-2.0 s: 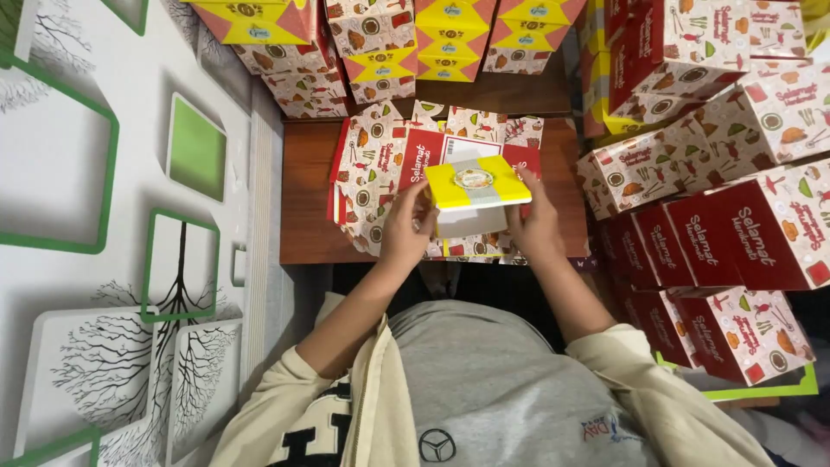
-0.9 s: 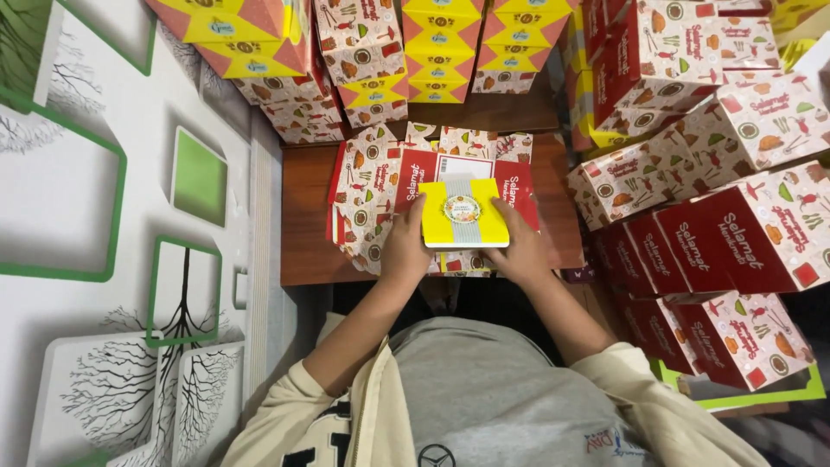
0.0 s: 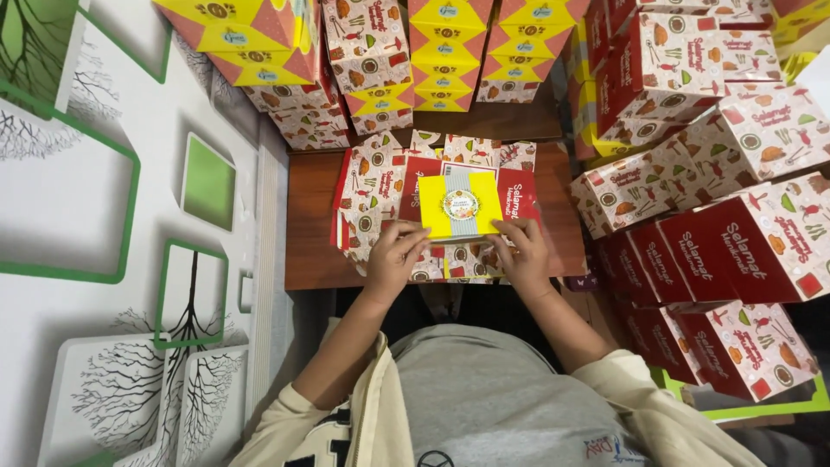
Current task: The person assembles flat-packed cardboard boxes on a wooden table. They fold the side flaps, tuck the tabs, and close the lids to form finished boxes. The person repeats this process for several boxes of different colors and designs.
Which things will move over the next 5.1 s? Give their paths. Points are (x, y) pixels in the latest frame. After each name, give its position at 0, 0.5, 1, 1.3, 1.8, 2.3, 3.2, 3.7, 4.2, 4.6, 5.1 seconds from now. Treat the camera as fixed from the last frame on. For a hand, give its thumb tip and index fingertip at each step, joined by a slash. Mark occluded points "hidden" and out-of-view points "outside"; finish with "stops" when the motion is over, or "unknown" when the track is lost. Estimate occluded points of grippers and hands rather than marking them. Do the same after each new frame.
yellow cardboard box with gray stripe: (459, 206) (459, 210) (452, 204) (456, 185) (433, 204) (412, 178) (360, 11) stops
red and white food-patterned box: (434, 198) (434, 198) (434, 198) (434, 198) (434, 198) (434, 198) (434, 198) (450, 197) (448, 200) (456, 203) (444, 188)
left hand: (428, 242)/(432, 230) (426, 247)/(430, 241) (404, 208)/(384, 183) (446, 237)/(405, 195) (439, 246)/(387, 211) (434, 225)/(385, 202) (419, 100)/(392, 54) (388, 219)/(351, 190) (373, 220)/(349, 193) (390, 236)/(381, 210) (335, 190)/(315, 181)
right hand: (490, 237)/(496, 224) (494, 242)/(497, 238) (481, 248)/(495, 228) (475, 252)/(491, 214) (467, 240)/(464, 210) (459, 254)/(457, 217) (458, 242)/(456, 226) (476, 226)/(484, 206) (495, 221)/(524, 189) (527, 212)/(537, 203) (544, 201)/(552, 178)

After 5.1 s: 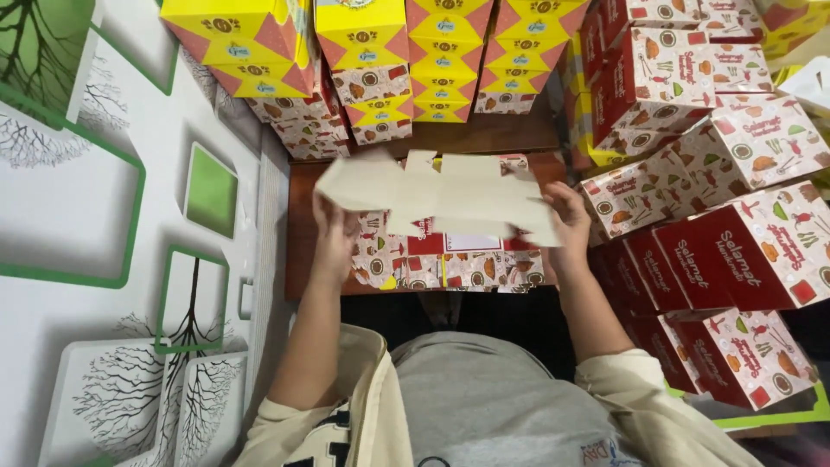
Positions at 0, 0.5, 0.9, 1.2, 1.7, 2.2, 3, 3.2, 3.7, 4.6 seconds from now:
red and white food-patterned box: (438, 195) (434, 206) (428, 204) (444, 203) (446, 205) (449, 205) (438, 209) (417, 198) (403, 205) (422, 210)
left hand: (336, 198)/(316, 189) (375, 234)/(361, 215) (395, 234)/(383, 210) (431, 241)/(422, 229) (411, 222)/(410, 220) (423, 231)/(414, 220) (408, 230)/(401, 219) (378, 222)/(370, 211) (372, 252)/(401, 234) (393, 236)/(384, 233)
right hand: (542, 209)/(549, 186) (486, 230)/(515, 179) (457, 245)/(460, 217) (467, 234)/(481, 194) (464, 228)/(466, 204) (437, 222)/(441, 198) (446, 281)/(442, 238) (455, 266)/(455, 241) (462, 260)/(449, 243) (502, 222)/(520, 229)

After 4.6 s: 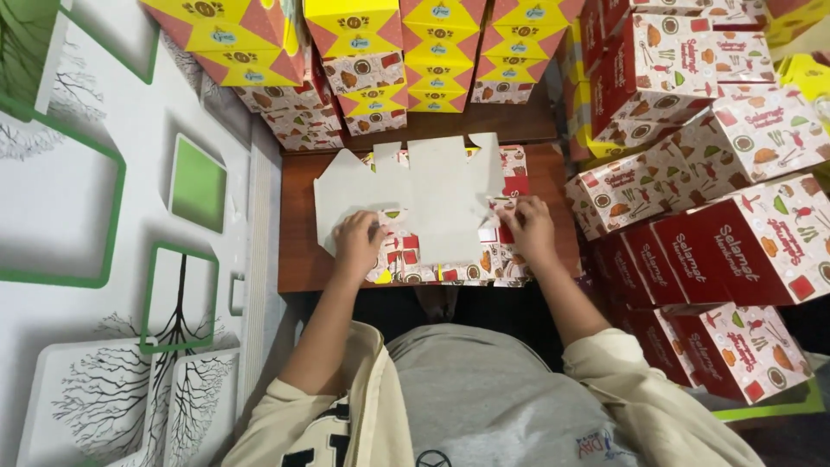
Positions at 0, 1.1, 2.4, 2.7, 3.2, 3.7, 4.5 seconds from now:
left hand: (388, 228)/(379, 225) (439, 287)/(446, 229) (440, 225)/(435, 220) (441, 227)/(435, 219) (406, 247)/(404, 229) (412, 239)/(421, 235) (439, 239)/(444, 242)
right hand: (499, 214)/(517, 221) (497, 218)/(505, 217) (477, 216)/(484, 219) (461, 219)/(461, 216) (464, 212)/(469, 210) (454, 218)/(465, 220) (471, 217)/(479, 204)

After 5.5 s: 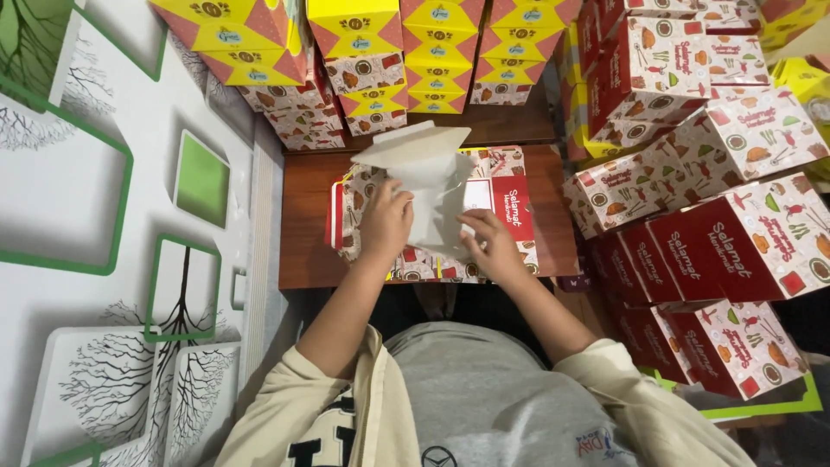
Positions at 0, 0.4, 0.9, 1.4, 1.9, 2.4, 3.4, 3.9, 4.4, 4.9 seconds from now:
red and white food-patterned box: (427, 191) (414, 192) (411, 191) (405, 191) (410, 195) (414, 196) (426, 190) (453, 183) (455, 183) (446, 185)
left hand: (406, 205)/(409, 199) (462, 214)/(448, 194) (449, 215)/(445, 196) (448, 209)/(442, 190) (455, 210)/(444, 189) (462, 218)/(451, 196) (457, 238)/(475, 213) (426, 230)/(434, 219) (430, 231)/(442, 222) (453, 229)/(454, 224)
right hand: (460, 237)/(455, 221) (454, 245)/(446, 230) (465, 240)/(500, 203) (454, 234)/(472, 206) (469, 227)/(463, 214) (476, 223)/(474, 215) (483, 220)/(476, 213) (499, 210)/(497, 208) (489, 218)/(479, 218) (477, 226)/(467, 226)

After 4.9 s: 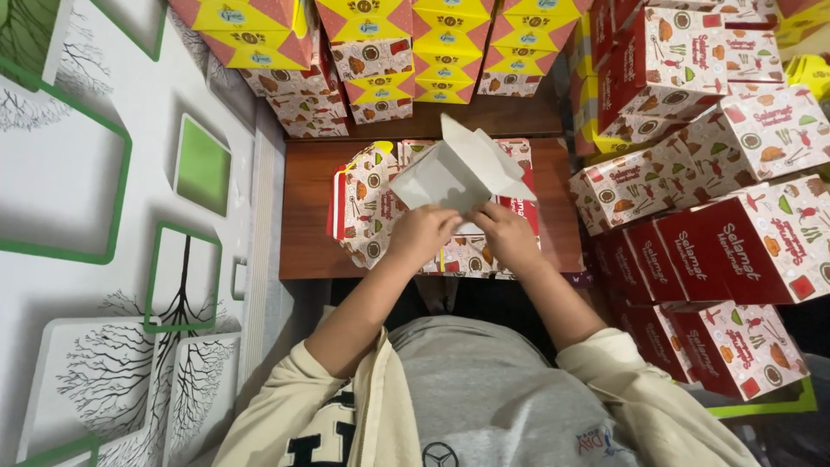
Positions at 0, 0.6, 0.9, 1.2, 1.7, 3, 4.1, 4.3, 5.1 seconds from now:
red and white food-patterned box: (451, 176) (462, 183) (463, 190) (463, 192) (462, 188) (454, 203) stops
left hand: (458, 222)/(459, 216) (425, 203)/(417, 167) (433, 214)/(431, 197) (426, 217)/(421, 197) (424, 214)/(421, 198) (421, 232)/(415, 180) (416, 230)/(425, 225) (417, 232)/(426, 225) (414, 213)/(398, 198)
right hand: (481, 219)/(471, 219) (492, 208)/(494, 202) (507, 197)/(508, 188) (501, 187)/(507, 186) (510, 158)/(530, 122) (488, 232)/(486, 192) (486, 225)/(487, 218) (488, 226)/(488, 220) (489, 232)/(485, 232)

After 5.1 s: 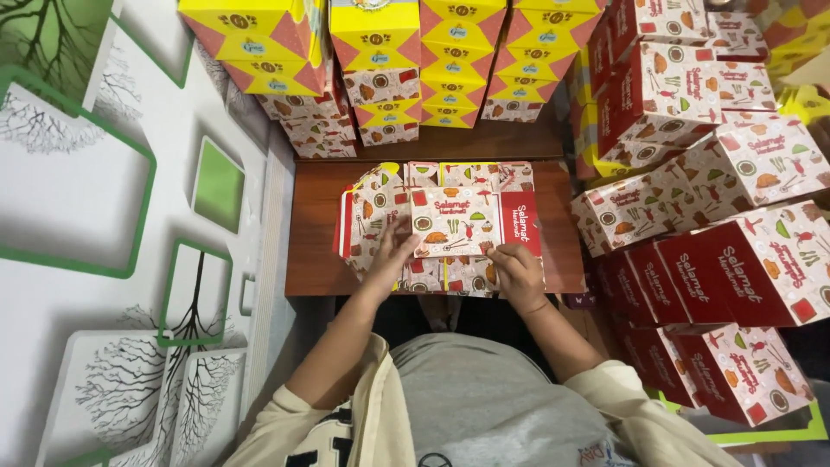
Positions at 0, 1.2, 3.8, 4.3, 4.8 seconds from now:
red and white food-patterned box: (454, 221) (362, 13) outside stops
left hand: (420, 234)/(405, 219) (420, 51)/(364, 17) (416, 225)/(403, 198) (417, 225)/(403, 201) (285, 176)/(244, 150)
right hand: (493, 253)/(489, 252) (476, 252)/(475, 239) (699, 22)/(679, 30) unknown

